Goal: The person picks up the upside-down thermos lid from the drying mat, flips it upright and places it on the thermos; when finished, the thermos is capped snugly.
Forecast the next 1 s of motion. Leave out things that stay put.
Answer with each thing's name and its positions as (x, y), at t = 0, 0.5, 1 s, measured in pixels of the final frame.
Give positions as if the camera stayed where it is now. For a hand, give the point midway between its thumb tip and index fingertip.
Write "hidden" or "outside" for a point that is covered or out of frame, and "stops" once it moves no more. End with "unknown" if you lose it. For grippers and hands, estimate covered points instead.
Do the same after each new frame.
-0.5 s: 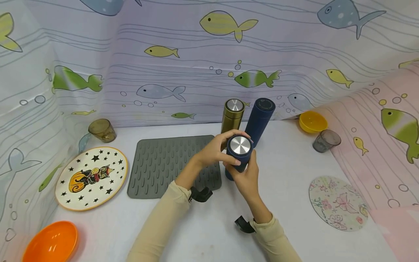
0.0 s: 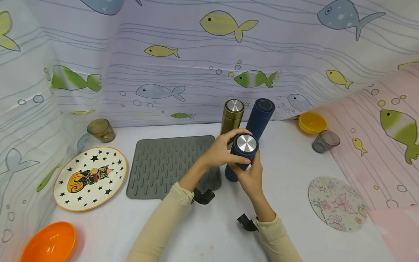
blue thermos lid with silver top: (245, 146) (244, 147) (287, 131)
dark blue thermos: (238, 163) (237, 164) (274, 148)
left hand: (247, 147) (245, 151) (214, 150)
right hand: (235, 153) (233, 154) (272, 138)

